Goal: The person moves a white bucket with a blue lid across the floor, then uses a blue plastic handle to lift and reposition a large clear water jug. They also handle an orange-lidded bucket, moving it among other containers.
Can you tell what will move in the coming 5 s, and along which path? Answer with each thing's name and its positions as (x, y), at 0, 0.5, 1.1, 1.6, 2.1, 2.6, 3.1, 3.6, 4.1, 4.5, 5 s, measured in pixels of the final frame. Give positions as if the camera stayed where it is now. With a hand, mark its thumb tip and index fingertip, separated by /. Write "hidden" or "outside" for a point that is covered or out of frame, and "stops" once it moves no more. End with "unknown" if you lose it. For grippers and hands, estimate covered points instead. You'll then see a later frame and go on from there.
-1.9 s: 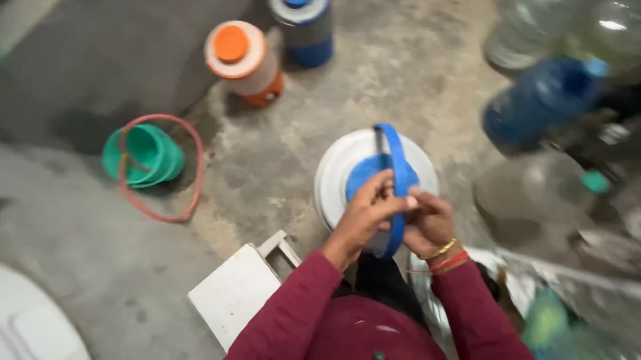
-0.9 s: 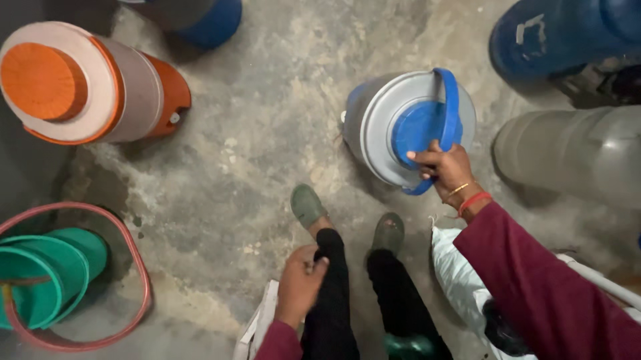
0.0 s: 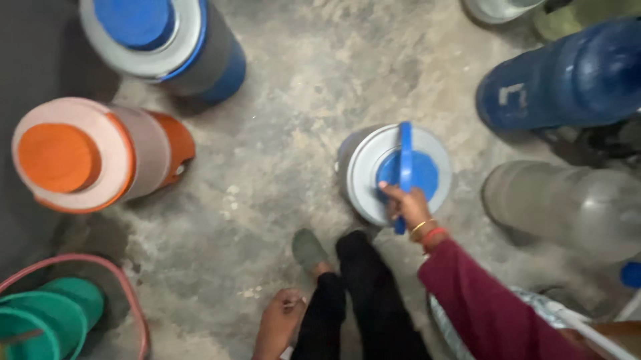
grey-white water cooler bucket with blue lid and handle: (396, 176) (405, 161) (405, 126) outside outside outside outside outside hidden hidden hidden
left hand: (305, 299)/(299, 294) (374, 230)/(366, 224) (371, 187)/(367, 176) (344, 75)/(345, 73) outside outside outside outside outside unknown
right hand: (383, 183)/(392, 195) (399, 173)/(404, 204) (413, 147)/(429, 141) outside outside outside outside outside unknown

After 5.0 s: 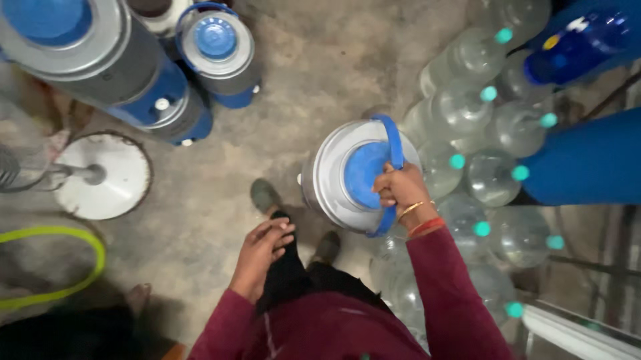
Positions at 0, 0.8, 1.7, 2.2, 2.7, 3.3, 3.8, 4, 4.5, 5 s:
grey-white water cooler bucket with blue lid and handle: (362, 177) (366, 76) outside outside outside outside stops
left hand: (281, 229)/(288, 223) (290, 118)/(297, 119) (318, 4)/(323, 12) outside outside outside (313, 11)/(309, 21) outside/(296, 3) outside outside
right hand: (376, 188)/(391, 172) (373, 71)/(386, 57) outside outside outside outside outside outside outside outside

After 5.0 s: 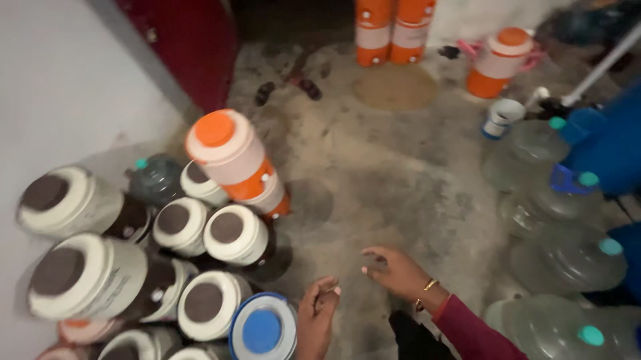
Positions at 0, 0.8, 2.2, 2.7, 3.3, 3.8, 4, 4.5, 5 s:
left hand: (336, 293)/(333, 282) (400, 158)/(397, 157) outside/(418, 0) outside outside outside outside outside outside
right hand: (364, 271)/(364, 252) (433, 145)/(433, 137) outside outside outside outside outside outside outside

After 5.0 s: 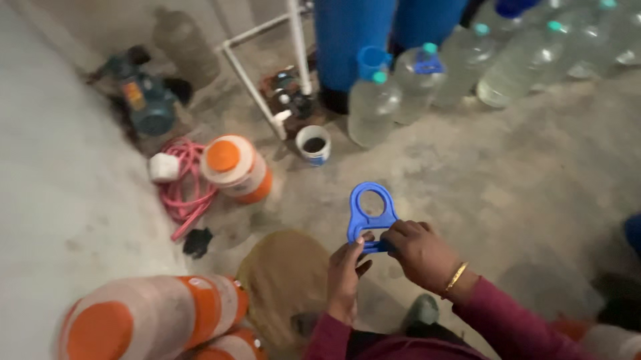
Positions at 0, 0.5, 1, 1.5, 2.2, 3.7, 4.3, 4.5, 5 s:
blue plastic jug-carrying handle: (373, 218) (585, 187) (601, 133) outside outside outside outside outside outside
left hand: (358, 238)/(369, 235) (531, 206)/(536, 202) (569, 127)/(569, 135) outside outside outside outside outside outside
right hand: (391, 253)/(381, 237) (571, 230)/(555, 210) (574, 170)/(568, 151) outside outside outside outside outside outside

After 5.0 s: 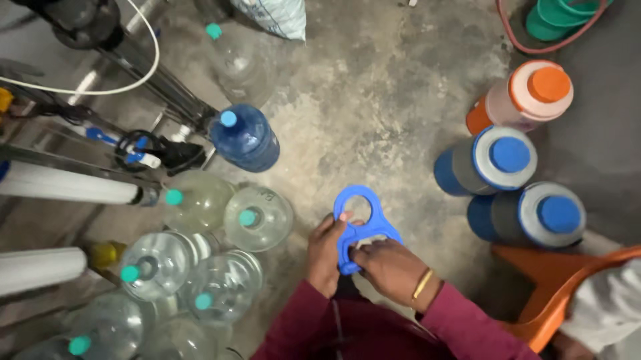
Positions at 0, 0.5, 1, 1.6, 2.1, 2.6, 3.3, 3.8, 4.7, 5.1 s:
blue plastic jug-carrying handle: (363, 228) (382, 96) (357, 29) (290, 31) (252, 14) (279, 63) (307, 83) (312, 100) (302, 92) (300, 91)
large clear water jug: (238, 62) (238, 62) (238, 62) (238, 62) (238, 62) (238, 62) (245, 66) (267, 84) (265, 87) (264, 76)
teal jug cap: (213, 31) (213, 31) (213, 31) (213, 31) (213, 31) (213, 31) (227, 49) hidden hidden (262, 69)
left hand: (345, 220)/(355, 219) (349, 93)/(346, 88) outside outside (296, 35)/(300, 42) (280, 67)/(281, 72) (309, 86)/(310, 88) (315, 103)/(315, 107) (304, 98)/(304, 100) (301, 92)/(300, 101)
right hand: (362, 277)/(355, 263) (385, 132)/(384, 128) (374, 52)/(371, 46) (314, 46)/(308, 43) (277, 23)/(273, 21) (301, 41)/(291, 52) (234, 60)/(228, 55) (261, 85)/(253, 85) (271, 91)/(263, 89) (275, 81)/(259, 81)

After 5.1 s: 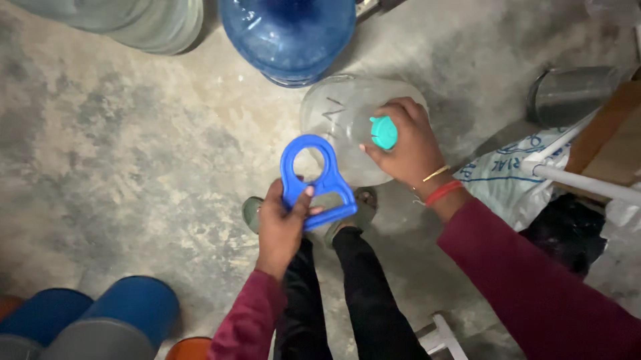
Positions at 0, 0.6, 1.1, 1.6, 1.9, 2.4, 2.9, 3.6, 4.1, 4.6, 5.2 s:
blue plastic jug-carrying handle: (316, 183) (356, 187) (348, 184) (223, 291) outside hidden hidden outside outside outside outside
large clear water jug: (360, 127) (355, 126) (340, 136) (340, 136) (340, 136) (340, 136) hidden hidden hidden hidden hidden
teal jug cap: (384, 132) (370, 124) (414, 158) hidden hidden hidden hidden hidden hidden outside outside
left hand: (308, 186)/(301, 173) (343, 185)/(345, 147) (330, 197)/(342, 166) (227, 316)/(211, 282) outside unknown
right hand: (364, 145)/(378, 112) (361, 119)/(369, 118) (451, 111)/(429, 138) (337, 333)/(251, 346) outside unknown

